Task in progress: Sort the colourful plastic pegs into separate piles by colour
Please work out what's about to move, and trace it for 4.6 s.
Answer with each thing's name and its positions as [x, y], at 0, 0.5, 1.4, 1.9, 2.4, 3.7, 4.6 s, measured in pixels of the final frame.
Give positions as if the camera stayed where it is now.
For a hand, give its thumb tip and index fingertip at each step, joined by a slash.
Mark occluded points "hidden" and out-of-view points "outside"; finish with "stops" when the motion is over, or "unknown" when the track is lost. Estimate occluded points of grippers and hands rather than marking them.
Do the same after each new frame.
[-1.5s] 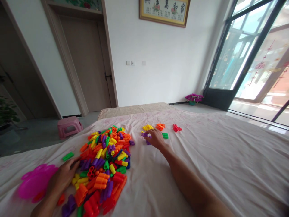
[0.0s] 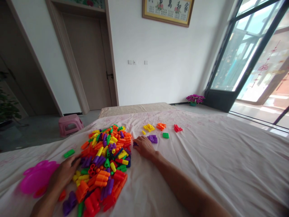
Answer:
red plastic peg: hidden hidden [131, 148] [142, 134] hidden [173, 134] [173, 134]
red plastic peg: hidden hidden hidden [131, 151] [131, 151] [134, 150] [176, 128]
right hand: [134, 147]/[134, 142] [151, 135]/[151, 133] [133, 149]/[128, 146] [143, 134]/[141, 132] [176, 128]/[177, 124] [134, 150]/[132, 147] [175, 128]/[175, 124]

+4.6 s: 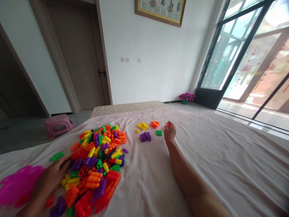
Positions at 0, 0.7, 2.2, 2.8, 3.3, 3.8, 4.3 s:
right hand: [168, 125]/[167, 121] [127, 148]/[122, 138] [131, 141]/[125, 138] [127, 148]/[120, 145] [123, 147]/[119, 141] [122, 148]/[123, 145] [128, 141]/[127, 140]

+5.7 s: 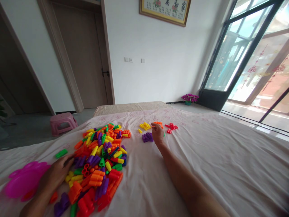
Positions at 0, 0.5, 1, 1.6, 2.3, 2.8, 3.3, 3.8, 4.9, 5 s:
yellow plastic peg: [123, 151] [123, 150] [123, 149] [125, 151] [124, 150] [124, 153] [126, 155] [127, 156] [125, 153] [125, 152]
right hand: [155, 128]/[151, 124] [124, 150]/[121, 146] [125, 152]/[122, 147] [139, 142]/[135, 141] [126, 152]/[122, 148] [124, 155]/[121, 152] [127, 157]/[123, 155] [127, 158]/[124, 156] [124, 155]/[122, 153] [124, 154]/[123, 152]

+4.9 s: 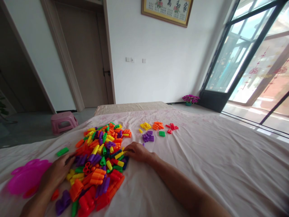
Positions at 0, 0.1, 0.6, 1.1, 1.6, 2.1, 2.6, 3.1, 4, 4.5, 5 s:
yellow plastic peg: [125, 152] [125, 151] [128, 151] [130, 145] [130, 146] [130, 146] [129, 148] [130, 146] [130, 142] [125, 147] [127, 148]
right hand: [125, 154]/[123, 152] [125, 154]/[124, 152] [128, 153]/[126, 150] [129, 149]/[128, 148] [127, 150]/[129, 149] [129, 149]/[126, 146] [128, 151]/[125, 148] [129, 148]/[126, 146] [129, 145]/[129, 146] [128, 151]/[123, 144] [128, 150]/[126, 148]

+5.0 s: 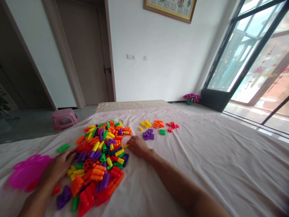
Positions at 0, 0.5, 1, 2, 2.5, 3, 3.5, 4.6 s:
yellow plastic peg: [127, 145] [143, 125] hidden hidden hidden hidden hidden hidden
small yellow peg: [141, 129] [140, 129] [133, 127] stops
right hand: [128, 147]/[127, 146] [143, 130]/[140, 126] [126, 151]/[121, 147] [126, 152]/[123, 150] [127, 147]/[124, 147] [127, 144]/[126, 142] [125, 152]/[122, 149] [122, 156]/[120, 151]

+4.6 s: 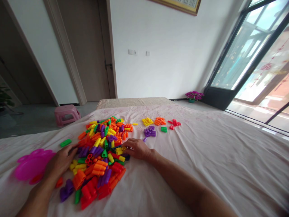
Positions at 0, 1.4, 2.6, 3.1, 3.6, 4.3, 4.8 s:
yellow plastic peg: [124, 148] [130, 136] [138, 126] stops
yellow plastic peg: [122, 159] [122, 159] [111, 156] [113, 153] [135, 126] [133, 128] [133, 128]
right hand: [123, 152]/[122, 147] [129, 139]/[128, 137] [112, 164]/[110, 156] [117, 154]/[116, 152] [138, 130]/[137, 127] [122, 153]/[119, 152] [123, 151]/[119, 152]

